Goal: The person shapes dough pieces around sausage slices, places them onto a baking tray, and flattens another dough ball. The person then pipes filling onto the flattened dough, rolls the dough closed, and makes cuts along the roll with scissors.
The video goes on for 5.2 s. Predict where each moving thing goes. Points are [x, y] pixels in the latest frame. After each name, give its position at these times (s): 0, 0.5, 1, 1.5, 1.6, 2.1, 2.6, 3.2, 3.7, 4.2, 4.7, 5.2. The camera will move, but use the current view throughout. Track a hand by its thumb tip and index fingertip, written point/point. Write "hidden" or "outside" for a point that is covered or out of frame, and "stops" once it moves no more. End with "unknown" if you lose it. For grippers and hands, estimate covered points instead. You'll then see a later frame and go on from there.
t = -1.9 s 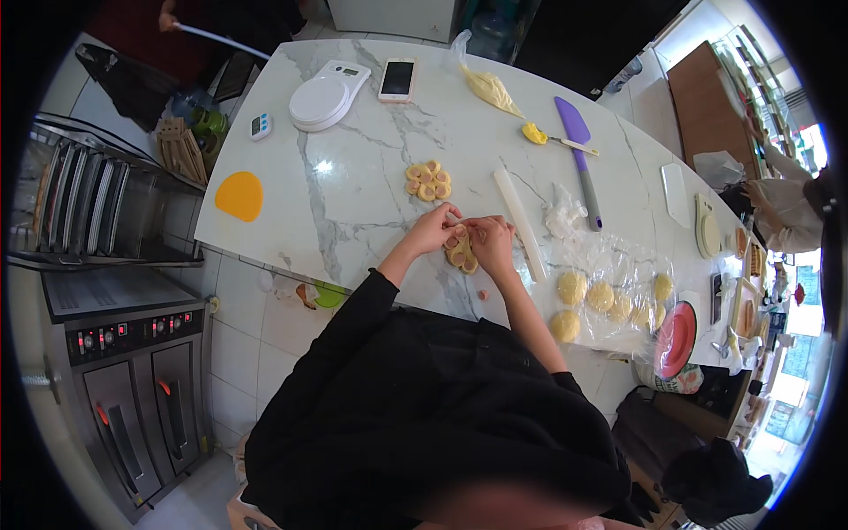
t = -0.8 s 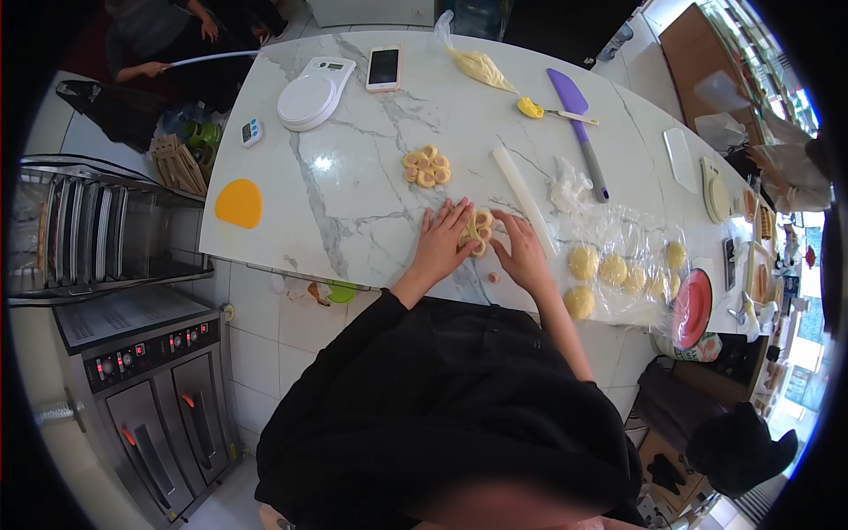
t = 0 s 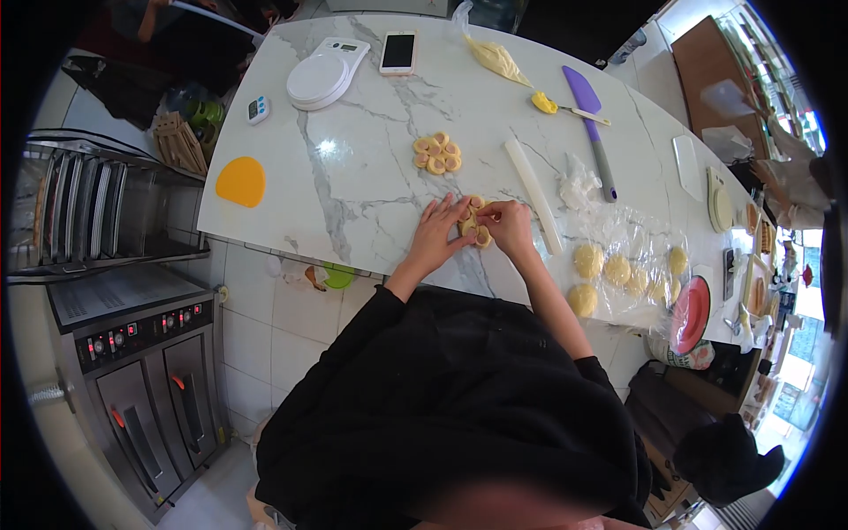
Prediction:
flower-shaped sausage dough: [476, 223] [482, 222] [482, 219] [481, 214] [479, 213] [485, 220] [483, 220] [480, 220] [476, 221] [478, 227] [468, 278] [505, 359]
left hand: [473, 239]/[466, 197] [476, 234]/[478, 198] [481, 241]/[485, 226] [483, 242]/[487, 234] [483, 243]/[486, 234] [477, 231]/[480, 207] [502, 200]/[507, 180] [467, 193]/[459, 171] [476, 214]/[462, 204] [471, 229]/[470, 209] [452, 273]/[454, 264] [431, 331]/[428, 322]
right hand: [482, 220]/[481, 213] [499, 219]/[506, 217] [494, 219]/[501, 216] [501, 203]/[501, 200] [498, 204]/[497, 200] [500, 207]/[499, 201] [443, 210]/[458, 169] [483, 218]/[503, 171] [474, 227]/[484, 205] [478, 229]/[474, 218] [473, 281]/[462, 270] [515, 366]/[508, 357]

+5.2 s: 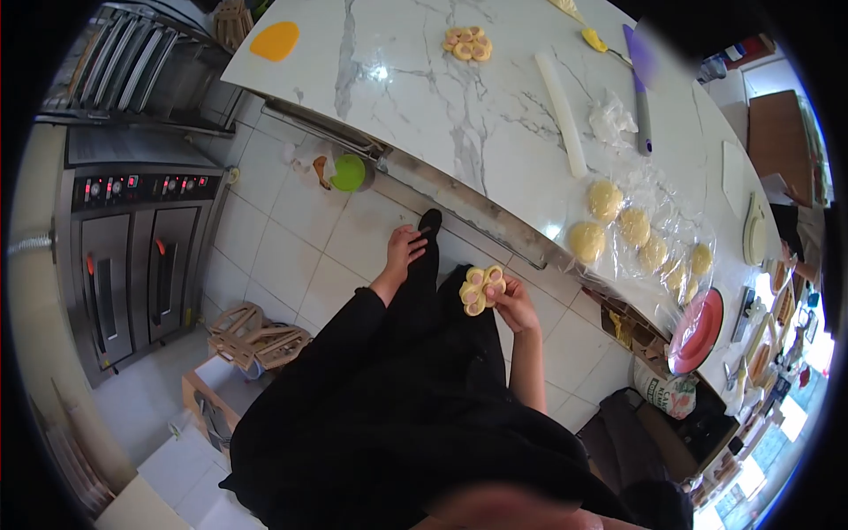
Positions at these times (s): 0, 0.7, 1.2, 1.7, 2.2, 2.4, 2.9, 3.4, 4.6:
flower-shaped sausage dough: [481, 289] [471, 296] [454, 266] [448, 243] stops
flower-shaped sausage dough: [466, 44] [466, 44] [466, 44] [466, 44] [466, 44] [466, 44] [466, 44] [471, 44] [422, 195]
metal baking tray: hidden [465, 217] [432, 233] [427, 238] [426, 238] [428, 238] [432, 236] [433, 237] [437, 240]
left hand: [412, 234]/[412, 226] [458, 197]/[454, 189] [413, 264]/[411, 256] [403, 286]/[400, 283] stops
right hand: [488, 290]/[483, 278] [469, 294]/[467, 285] [449, 262]/[451, 253] [438, 241]/[448, 234] [436, 244]/[457, 228] [423, 252]/[439, 231] [486, 21]/[503, 9] [468, 34]/[484, 35] [422, 190]/[427, 186]

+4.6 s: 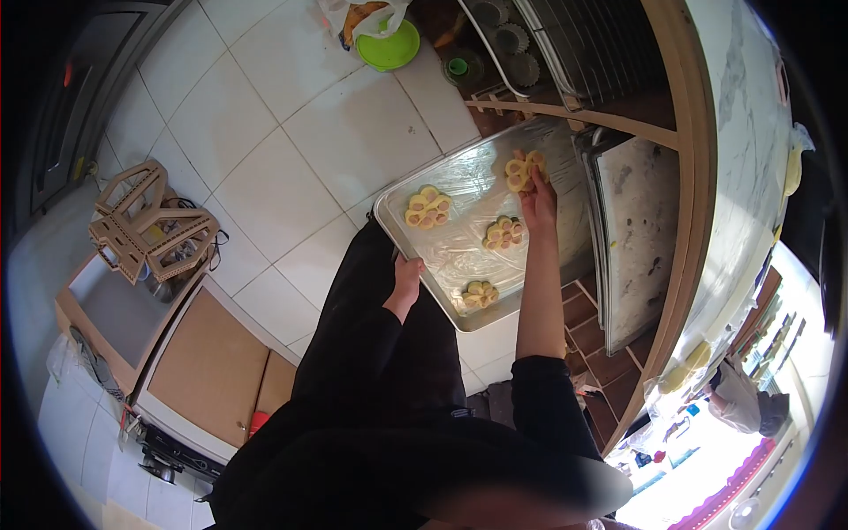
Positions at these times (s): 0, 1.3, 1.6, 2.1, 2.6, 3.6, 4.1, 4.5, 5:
flower-shaped sausage dough: [504, 233] [504, 233] [504, 233] [504, 233] [533, 218] hidden hidden hidden hidden
metal baking tray: [490, 223] [489, 222] [490, 222] [491, 222] [519, 226] [582, 265] [582, 265] hidden hidden
white plastic rolling pin: [739, 289] [739, 289] [739, 289] [739, 289] [739, 289] [739, 289] [739, 289] [738, 291] [770, 237]
plain yellow dough piece: [671, 380] [671, 380] [671, 380] [671, 380] [671, 380] [671, 380] [671, 380] [665, 367] [638, 376]
left hand: [423, 263]/[420, 246] [421, 263]/[421, 250] [422, 264]/[421, 250] [420, 264]/[419, 255] [469, 237]/[469, 229] [454, 83]/[449, 69] unknown
right hand: [534, 168]/[532, 159] [518, 161]/[521, 146] [530, 172]/[540, 165] [550, 204]/[563, 192] [502, 301]/[520, 293] outside [635, 419]/[640, 419] [668, 398]/[683, 392] [661, 404]/[673, 390]

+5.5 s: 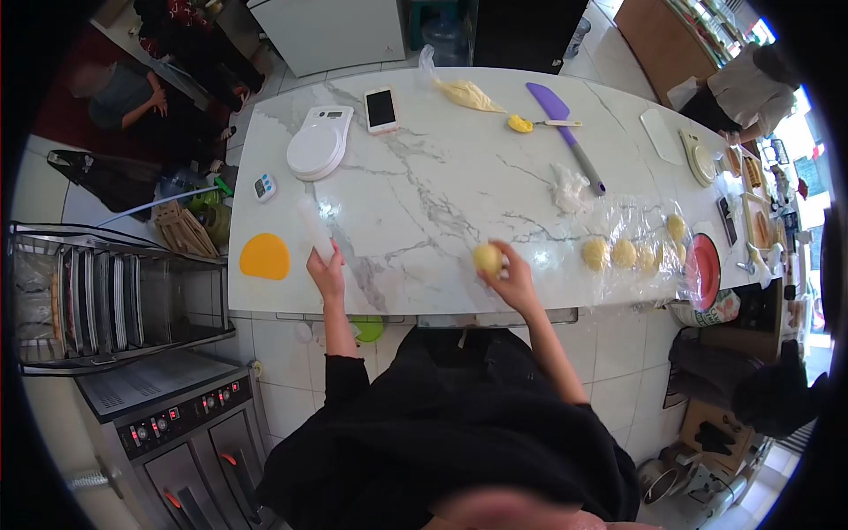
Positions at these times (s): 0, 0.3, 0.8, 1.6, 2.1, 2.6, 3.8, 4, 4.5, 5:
white plastic rolling pin: [318, 233] [328, 238] [438, 249] [469, 188] [470, 198] [472, 233] [366, 239] [368, 234] [401, 226] [471, 200]
plain yellow dough piece: [488, 258] [475, 246] [473, 233] [473, 233] [473, 233] [473, 233] [480, 247] [486, 233] [472, 228] [472, 226]
left hand: [337, 251]/[334, 247] [341, 266]/[340, 261] [423, 261]/[426, 236] [441, 154]/[435, 140] [448, 186]/[440, 199] [448, 213]/[439, 186] [355, 271]/[338, 262] [355, 267]/[339, 258] [385, 261]/[373, 248] [453, 199]/[444, 173]
right hand: [481, 278]/[490, 244] [473, 261]/[470, 226] [482, 257]/[488, 218] [476, 155]/[490, 137] [486, 189]/[499, 200] [486, 214]/[495, 187] [488, 230]/[480, 227] [490, 213]/[483, 210] [470, 292]/[473, 248] [494, 193]/[502, 172]

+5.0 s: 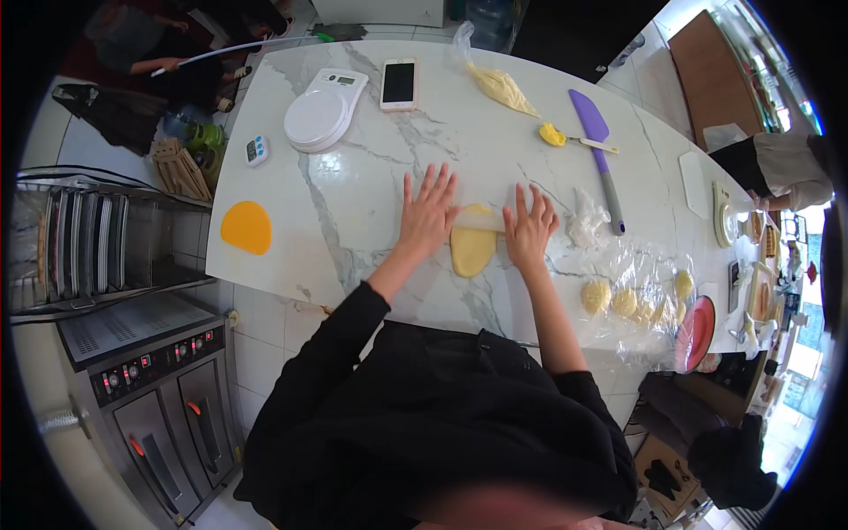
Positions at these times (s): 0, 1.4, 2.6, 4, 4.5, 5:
white plastic rolling pin: [478, 223] [466, 280] [538, 258] stops
piping bag with orange filling: hidden hidden hidden hidden [371, 302] [296, 350]
left hand: [458, 207]/[455, 175] [447, 283]/[447, 254] [302, 407]/[290, 402] [403, 424]/[401, 421] [394, 423]/[392, 418] [272, 386]/[271, 378]
right hand: [505, 210]/[520, 188] [487, 299]/[491, 273] [343, 357]/[338, 332] [364, 260]/[369, 258] [366, 302]/[368, 304] [296, 362]/[300, 358]

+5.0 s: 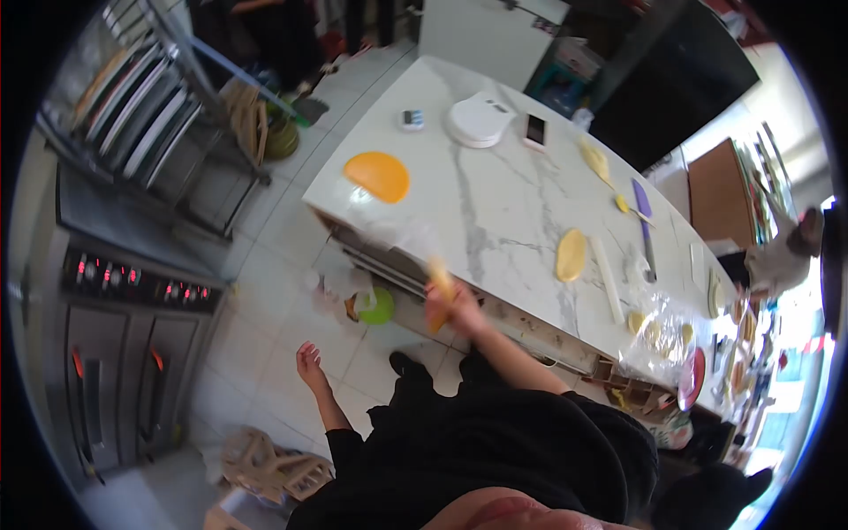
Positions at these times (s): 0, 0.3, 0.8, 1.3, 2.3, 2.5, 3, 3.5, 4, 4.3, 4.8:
piping bag with orange filling: [439, 285] [620, 269] [640, 303] [654, 326] [655, 320] [653, 318] [654, 319] [655, 325] [675, 336] [673, 354] [681, 369]
left hand: [309, 351]/[310, 344] [375, 311]/[379, 301] [511, 262]/[519, 253] [531, 259]/[535, 247] [581, 277]/[587, 252] [583, 266]/[587, 237] [492, 49]/[456, 20] [507, 164]/[495, 142] [606, 309]/[584, 310] [614, 319]/[594, 315] [640, 288]/[645, 288]
right hand: [436, 296]/[433, 296] [627, 259]/[615, 274] [641, 290]/[634, 302] [657, 313]/[645, 326] [661, 307]/[648, 319] [661, 307]/[648, 318] [664, 309]/[651, 320] [667, 313]/[654, 323] [685, 326]/[672, 331] [682, 346]/[667, 350] [691, 363]/[676, 366]

